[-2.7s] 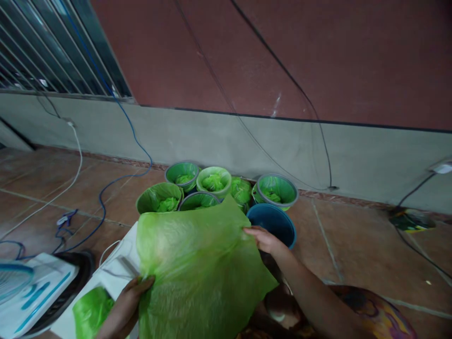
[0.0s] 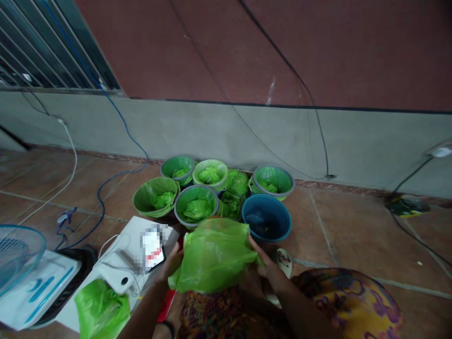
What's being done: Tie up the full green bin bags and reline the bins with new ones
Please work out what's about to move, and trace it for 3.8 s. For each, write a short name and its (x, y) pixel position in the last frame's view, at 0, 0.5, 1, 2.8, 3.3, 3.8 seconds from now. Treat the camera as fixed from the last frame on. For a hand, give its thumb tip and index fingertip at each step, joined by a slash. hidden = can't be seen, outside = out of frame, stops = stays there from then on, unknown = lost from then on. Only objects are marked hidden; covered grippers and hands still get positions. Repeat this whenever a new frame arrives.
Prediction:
green plastic bin bag: hidden (229, 232) (261, 212) (269, 221) (269, 217) (271, 221)
blue plastic bin: (266, 218) (266, 218) (271, 216) (274, 202) stops

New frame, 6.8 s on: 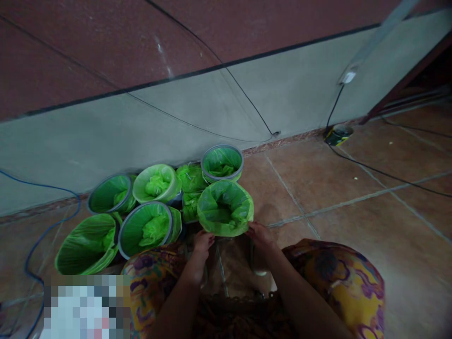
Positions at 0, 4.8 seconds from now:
left hand: (214, 234)/(210, 232) (236, 230)/(229, 214)

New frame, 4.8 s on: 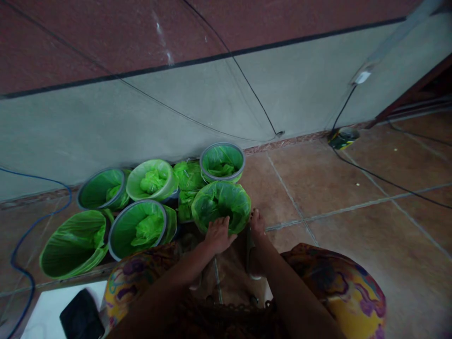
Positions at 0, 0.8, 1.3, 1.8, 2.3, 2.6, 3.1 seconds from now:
green plastic bin bag: (221, 208) (220, 213) (225, 221) (223, 221) (224, 224) stops
blue plastic bin: (221, 212) (220, 216) (225, 225) stops
left hand: (234, 236)/(228, 218) (219, 245)/(224, 242) (246, 245)/(243, 231) (247, 252)/(240, 246) (232, 194)/(232, 194) (221, 197)/(221, 194) (229, 199)/(232, 190)

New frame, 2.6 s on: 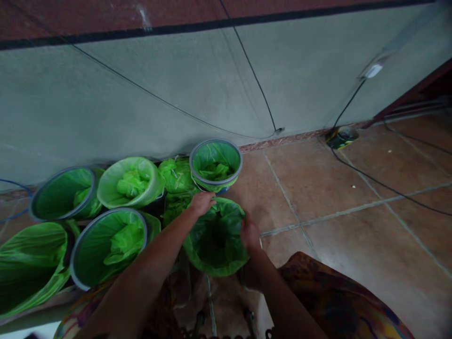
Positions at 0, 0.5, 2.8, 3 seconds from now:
left hand: (215, 204)/(215, 201) (224, 207)/(227, 196) (199, 209)/(197, 195) (207, 191)/(210, 189)
right hand: (242, 219)/(242, 213) (239, 209)/(241, 205) (229, 198)/(230, 190) (224, 188)/(220, 190)

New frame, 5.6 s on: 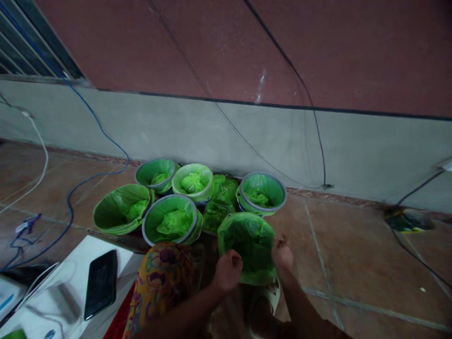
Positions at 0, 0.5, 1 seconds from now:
grey bin rim ring: (263, 191) (267, 197) (271, 203)
left hand: (238, 261)/(242, 261) (232, 213)/(233, 217) (228, 196)/(226, 201)

